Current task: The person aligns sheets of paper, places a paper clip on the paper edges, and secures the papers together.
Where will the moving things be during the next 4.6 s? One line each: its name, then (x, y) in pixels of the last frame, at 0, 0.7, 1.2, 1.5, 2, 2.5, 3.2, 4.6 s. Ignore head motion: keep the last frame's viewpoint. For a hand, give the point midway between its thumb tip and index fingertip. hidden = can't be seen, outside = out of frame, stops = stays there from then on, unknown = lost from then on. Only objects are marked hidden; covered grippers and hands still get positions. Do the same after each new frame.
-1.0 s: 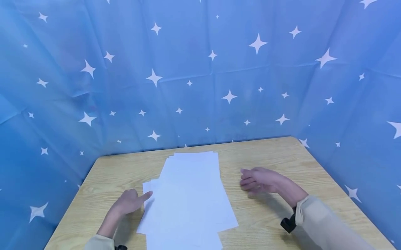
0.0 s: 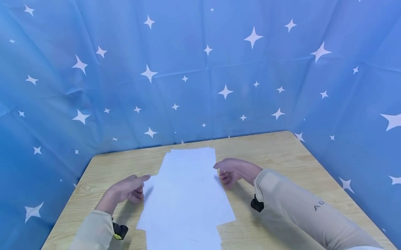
stack of white paper sheets: (187, 193) (187, 197) (187, 197) (188, 198) (189, 198) (190, 197) (183, 198) (181, 200)
left hand: (151, 183) (156, 178) (160, 178) (163, 176) (163, 177) (164, 177) (158, 179) (161, 180)
right hand: (222, 171) (215, 172) (214, 175) (213, 173) (215, 173) (215, 172) (209, 172) (206, 171)

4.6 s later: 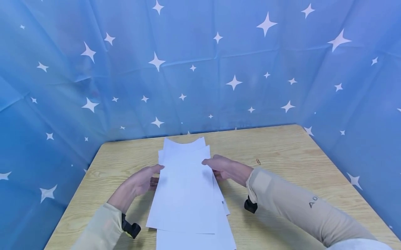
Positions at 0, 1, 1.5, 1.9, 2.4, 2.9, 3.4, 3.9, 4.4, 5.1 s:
stack of white paper sheets: (187, 190) (189, 192) (195, 192) (197, 188) (197, 189) (199, 187) (201, 181) (202, 144) (209, 125) (210, 133)
left hand: (168, 170) (169, 174) (169, 173) (170, 174) (176, 178) (181, 178) (182, 174) (180, 145) (185, 136) (188, 143)
right hand: (212, 163) (213, 171) (218, 167) (218, 164) (219, 165) (221, 169) (230, 167) (237, 138) (242, 129) (241, 135)

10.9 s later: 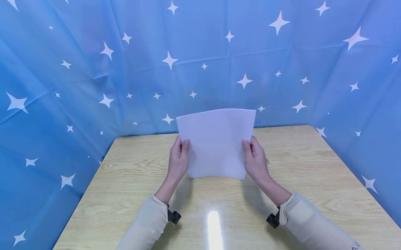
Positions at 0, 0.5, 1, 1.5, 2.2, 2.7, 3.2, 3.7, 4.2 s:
stack of white paper sheets: (216, 144) (217, 144) (216, 147) (218, 166) (219, 174) (220, 180) (220, 182) stops
left hand: (194, 137) (193, 136) (194, 135) (196, 146) (197, 154) (199, 160) (202, 163) stops
right hand: (248, 139) (249, 136) (250, 137) (246, 148) (244, 156) (245, 161) stops

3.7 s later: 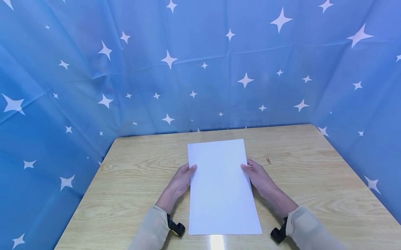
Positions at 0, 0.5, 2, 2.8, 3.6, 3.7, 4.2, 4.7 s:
right hand: (246, 164) (246, 163) (275, 156) (273, 159) stops

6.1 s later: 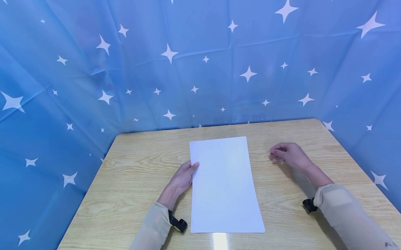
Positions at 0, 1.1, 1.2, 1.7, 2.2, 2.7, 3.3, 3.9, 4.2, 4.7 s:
small orange paper clip: (271, 156) (249, 135) (247, 134) (237, 129) (224, 131) (213, 135) (204, 136) (198, 139) stops
right hand: (277, 151) (256, 131) (255, 130) (245, 125) (230, 128) (220, 131) (209, 132) (204, 135) (202, 136) (201, 137)

